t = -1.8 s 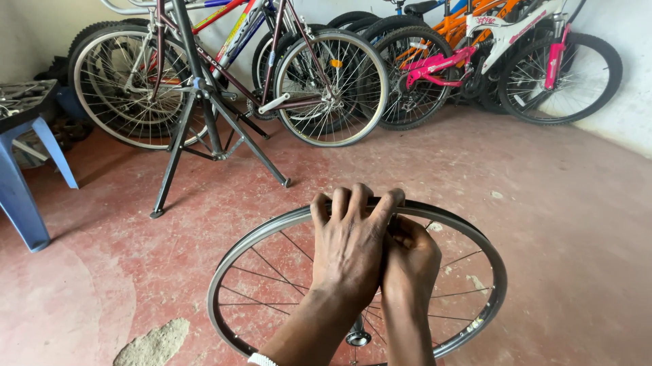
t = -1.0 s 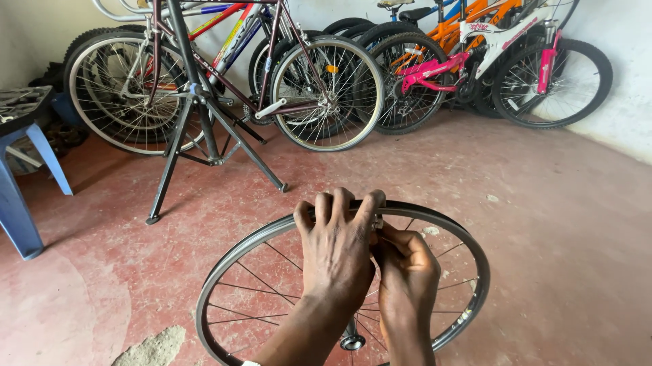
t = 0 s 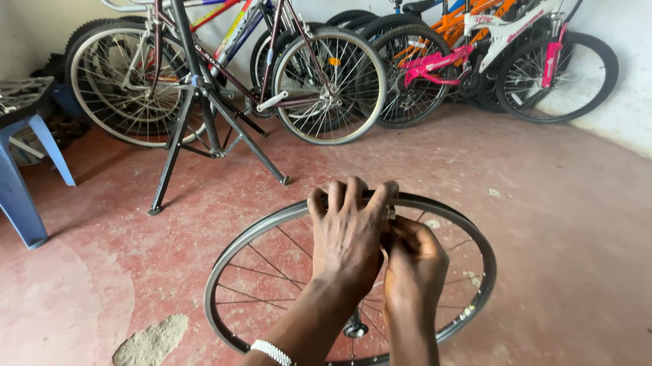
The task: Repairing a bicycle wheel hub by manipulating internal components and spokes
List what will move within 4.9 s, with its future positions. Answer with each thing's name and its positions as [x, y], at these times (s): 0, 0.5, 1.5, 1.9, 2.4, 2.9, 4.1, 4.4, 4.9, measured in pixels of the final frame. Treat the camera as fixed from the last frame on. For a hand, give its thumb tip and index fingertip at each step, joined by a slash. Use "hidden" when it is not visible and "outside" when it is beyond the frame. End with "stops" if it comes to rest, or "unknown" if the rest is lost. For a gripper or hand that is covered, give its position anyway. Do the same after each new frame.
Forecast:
black bicycle wheel without tire: [350, 283] [355, 282] [354, 280] [360, 282] [355, 282] [363, 284] [364, 290] [356, 287] [357, 284]
round metal spoke wrench: [389, 216] [404, 221] [398, 215] [400, 216] [404, 218] [419, 226] [412, 230] [409, 220] [414, 220]
left hand: [375, 228]/[390, 187] [404, 225]/[405, 195] [393, 222]/[401, 191] [410, 226]/[414, 197] [394, 229]/[406, 193] [411, 229]/[419, 197] [410, 212]/[423, 213] [400, 201]/[409, 200] [406, 202]/[412, 205]
right hand: [388, 241]/[389, 222] [398, 224]/[403, 222] [394, 242]/[397, 229] [406, 226]/[404, 229] [396, 242]/[401, 228] [414, 234]/[414, 227] [396, 231]/[403, 227] [398, 231]/[408, 224] [399, 220]/[404, 225]

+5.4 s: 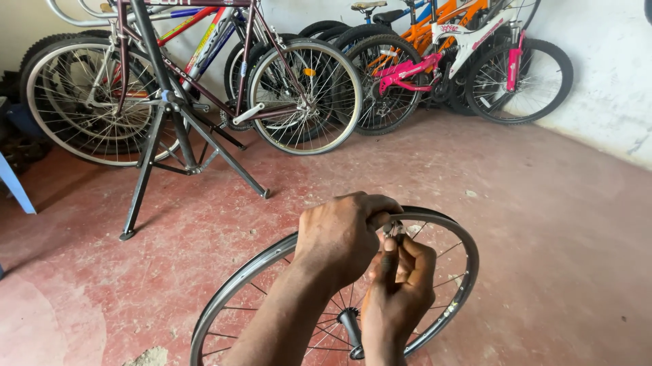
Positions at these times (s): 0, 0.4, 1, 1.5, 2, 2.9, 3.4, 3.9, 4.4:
black bicycle wheel without tire: [338, 307] [344, 310] [341, 311] [342, 309] [346, 311] [347, 308] [358, 313] [345, 309] [346, 310]
round metal spoke wrench: [394, 232] [402, 237] [398, 233] [402, 238] [394, 239] [399, 237] [413, 251] [398, 234] [406, 238]
left hand: [384, 218]/[390, 217] [391, 221]/[400, 221] [389, 222]/[395, 219] [395, 225]/[403, 224] [384, 223]/[391, 222] [363, 216]/[365, 212] [396, 244]/[394, 225] [382, 227]/[386, 222] [388, 231]/[388, 225]
right hand: [384, 245]/[391, 241] [387, 242]/[412, 241] [386, 248]/[390, 245] [389, 239]/[389, 237] [380, 241]/[402, 251] [386, 250]/[396, 249] [401, 244]/[396, 245] [382, 243]/[389, 245] [391, 231]/[386, 240]

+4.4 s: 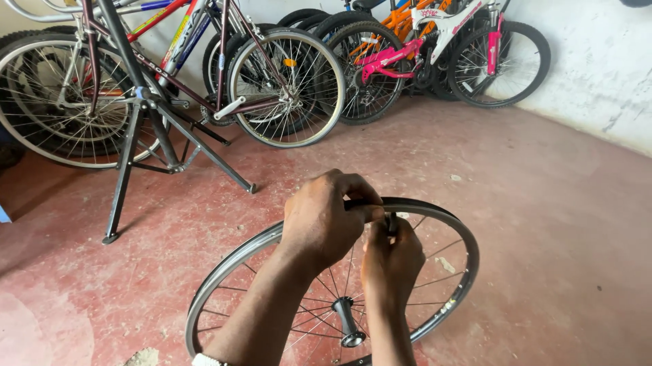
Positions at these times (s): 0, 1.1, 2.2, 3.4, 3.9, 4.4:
black bicycle wheel without tire: [334, 297] [327, 290] [325, 292] [331, 255] [330, 266] [334, 265]
round metal spoke wrench: [392, 224] [394, 216] [373, 217] [409, 340] stops
left hand: [372, 217]/[373, 211] [363, 202]/[356, 199] [360, 204]/[352, 189] [348, 194]/[345, 188] [346, 205]/[338, 196] [345, 207]/[332, 194]
right hand: [377, 216]/[372, 227] [388, 229]/[390, 227] [380, 226]/[373, 216] outside outside outside

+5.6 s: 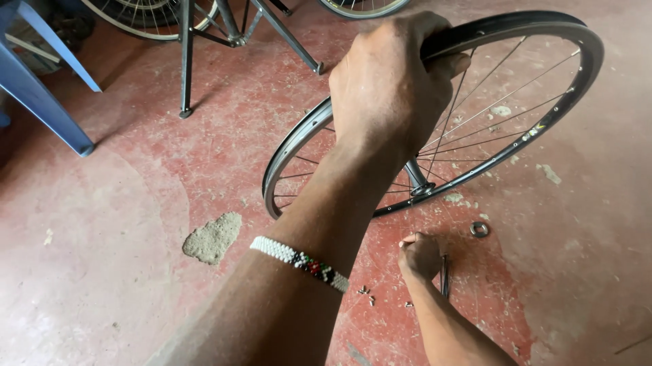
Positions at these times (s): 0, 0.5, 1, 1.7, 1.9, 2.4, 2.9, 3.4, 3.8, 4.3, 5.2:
black bicycle wheel without tire: [423, 132] [423, 147] [437, 127] [471, 168] [471, 190] [449, 188] [435, 164] [414, 151] [410, 144] [408, 152] [407, 167]
single thin metal spoke: hidden hidden [503, 223] [546, 215] [498, 251] [511, 228] [528, 201] [569, 186] [560, 231] [552, 216] [561, 219]
left hand: [456, 60]/[449, 53] [456, 50]/[454, 41] [493, 9]/[471, 5] outside outside/[469, 2] outside/[397, 10] [461, 139]/[477, 154] [431, 136]/[429, 132] [431, 125]/[431, 139] [429, 132]/[428, 141] [457, 150]/[459, 148]
right hand: [385, 291]/[383, 286] [418, 309]/[411, 302] [504, 207]/[488, 233] [539, 189]/[523, 197] [476, 248]/[476, 210] [465, 215]/[465, 217] [480, 145]/[467, 166] [566, 127]/[574, 103] [498, 165]/[487, 199] [504, 171]/[493, 202] [500, 170]/[496, 185]

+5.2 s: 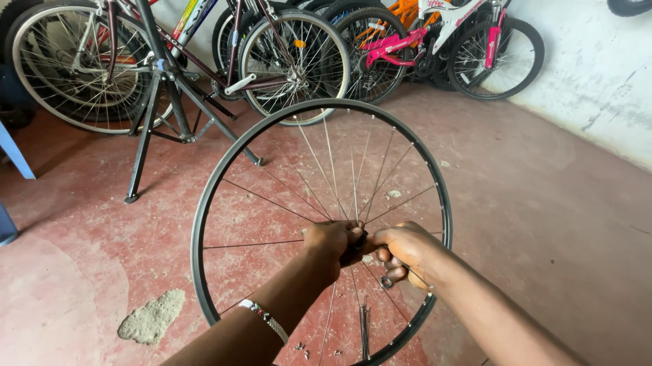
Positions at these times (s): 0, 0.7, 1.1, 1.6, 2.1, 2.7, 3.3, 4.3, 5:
black bicycle wheel without tire: [325, 240] [332, 257] [347, 254] [339, 250] [341, 254] [353, 252] [346, 248] [335, 246] [335, 247]
single thin metal spoke: [405, 266] [379, 252] [384, 240] [390, 224] [389, 219] [396, 222] [380, 225] [366, 225] [368, 216]
left hand: [356, 227]/[357, 225] [350, 231]/[351, 234] [360, 233]/[358, 236] [355, 230]/[360, 237] [348, 245]/[346, 256] [353, 267]/[353, 275] [355, 245]/[362, 250] [342, 171]/[353, 189] [346, 171]/[355, 187]
right hand: [371, 239]/[370, 249] [373, 243]/[370, 252] [372, 238]/[378, 243] [399, 210]/[390, 217] [410, 191]/[398, 206] [443, 161]/[432, 185] [403, 185]/[395, 197] [384, 181]/[373, 207] [385, 205]/[386, 217]

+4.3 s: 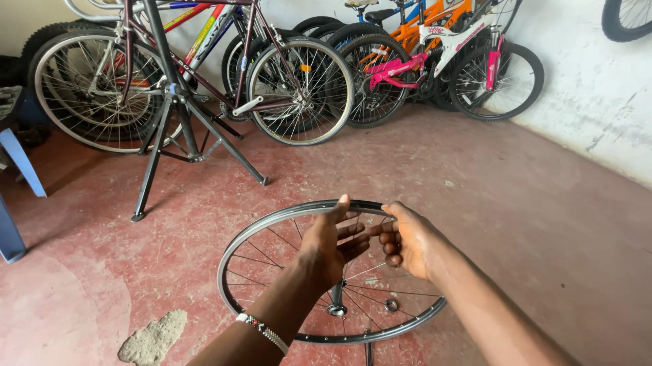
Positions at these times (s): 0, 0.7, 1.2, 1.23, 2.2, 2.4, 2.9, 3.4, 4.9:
black bicycle wheel without tire: [335, 272] [336, 273] [335, 274] [335, 274] [351, 277] [352, 277] [352, 278] [357, 279] [362, 278]
single thin metal spoke: [367, 250] [369, 242] [372, 236] [372, 236] hidden hidden hidden hidden hidden
left hand: [343, 198]/[354, 215] [347, 197]/[356, 212] [351, 199]/[360, 213] [353, 198]/[361, 213] [377, 208]/[380, 224] [380, 206]/[381, 224] [388, 211]/[389, 226] [392, 211]/[392, 228] [402, 214]/[400, 230]
right hand: [385, 207]/[374, 232] [386, 232]/[387, 242] [397, 216]/[392, 212] [397, 214]/[393, 209] [395, 204]/[396, 203] [393, 208]/[396, 207] [399, 216]/[407, 218] [399, 219]/[412, 218] [417, 222]/[421, 225]

